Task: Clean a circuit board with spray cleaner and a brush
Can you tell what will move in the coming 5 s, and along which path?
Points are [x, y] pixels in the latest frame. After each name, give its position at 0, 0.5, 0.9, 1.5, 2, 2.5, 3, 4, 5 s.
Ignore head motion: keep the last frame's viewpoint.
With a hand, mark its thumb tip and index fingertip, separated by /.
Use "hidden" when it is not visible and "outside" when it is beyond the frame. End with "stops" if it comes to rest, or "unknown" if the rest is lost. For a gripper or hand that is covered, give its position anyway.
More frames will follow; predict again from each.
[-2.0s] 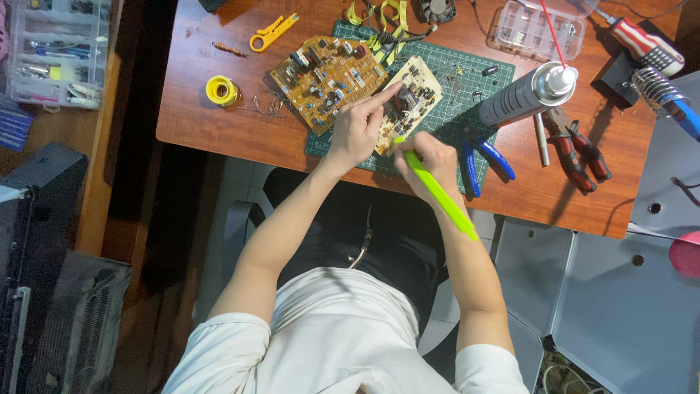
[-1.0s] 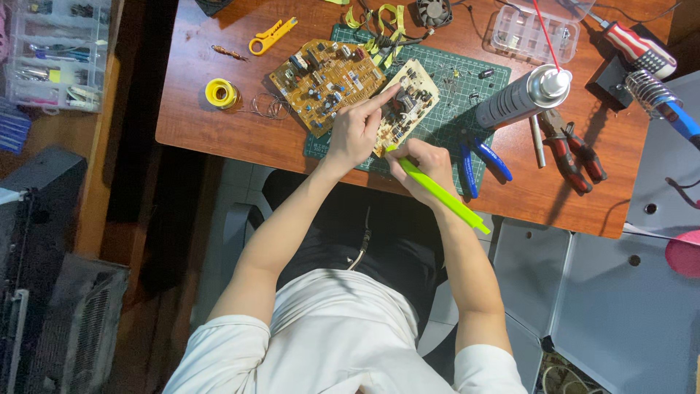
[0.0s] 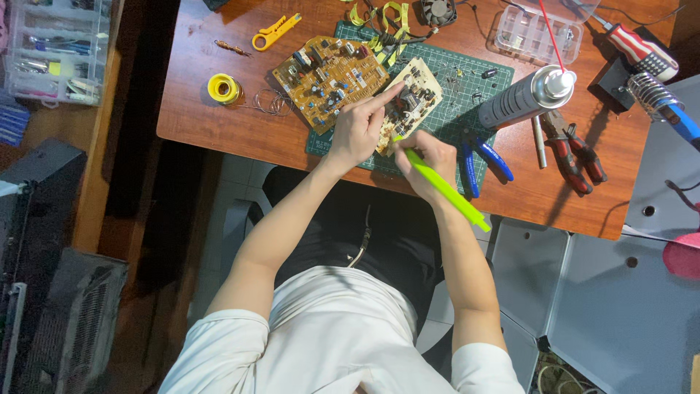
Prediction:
lime green brush: [440, 184] [441, 180] [440, 182] [436, 181] [440, 173] [440, 175] [438, 187] [424, 166] [406, 154]
right hand: [398, 147]/[399, 148] [399, 145]/[400, 145] [392, 149]/[394, 149] [385, 148]/[386, 146] [389, 147]/[388, 148] [388, 150]/[387, 147] [390, 153]/[391, 152] [432, 132]/[432, 125] [446, 142]/[446, 125]

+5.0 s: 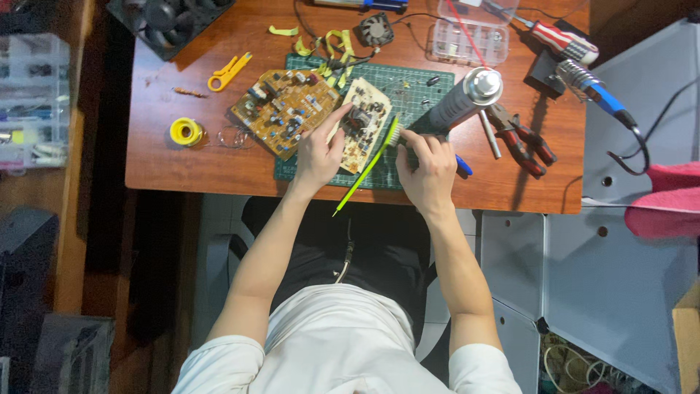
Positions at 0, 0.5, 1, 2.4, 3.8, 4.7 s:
spray can with red straw: [464, 101] [464, 101] [468, 95] [403, 198] [406, 201] [407, 205]
left hand: [334, 132]/[351, 108] [338, 135]/[354, 109] [341, 131]/[352, 106] [331, 124]/[340, 101] [335, 124]/[336, 99] [336, 126]/[333, 101]
right hand: [404, 149]/[400, 133] [468, 120]/[487, 107] [452, 98]/[505, 75] [383, 201]/[399, 170] [387, 205]/[404, 178] [387, 207]/[403, 181]

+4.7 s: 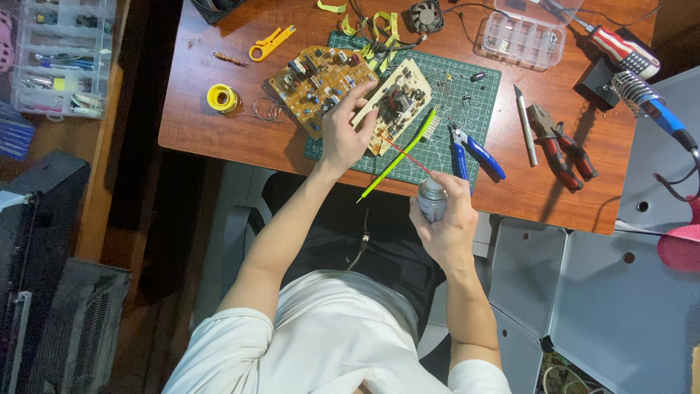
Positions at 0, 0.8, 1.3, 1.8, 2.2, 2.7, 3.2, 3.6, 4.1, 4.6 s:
lime green brush: [400, 156] [400, 156] [400, 156] [400, 156] [400, 156] [400, 156] [399, 155] [408, 154] [465, 159] [461, 184]
spray can with red straw: [433, 200] [435, 200] [452, 209] [533, 106] [513, 98] [509, 106] stops
left hand: [372, 110]/[374, 83] [372, 110]/[377, 89] [372, 110]/[377, 91] [375, 110]/[378, 91] [375, 110]/[379, 91] [372, 109]/[379, 93] stops
right hand: [413, 200]/[435, 174] [416, 199]/[438, 174] [433, 199]/[466, 171] [518, 91]/[604, 78] [491, 85]/[565, 68] [493, 123]/[544, 119] [425, 149]/[416, 143] [432, 151]/[421, 145] [432, 158]/[431, 159] [454, 157]/[430, 162]

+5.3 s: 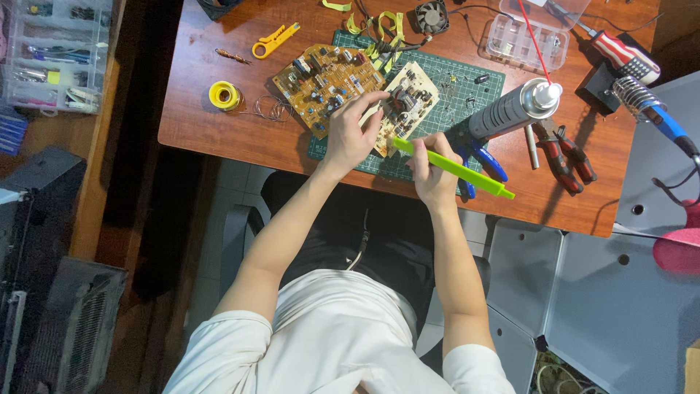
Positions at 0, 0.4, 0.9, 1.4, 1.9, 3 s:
left hand: [379, 110]/[390, 94] [379, 111]/[392, 96] [379, 109]/[393, 96] [380, 110]/[394, 99] [376, 110]/[391, 99] [377, 113]/[389, 110]

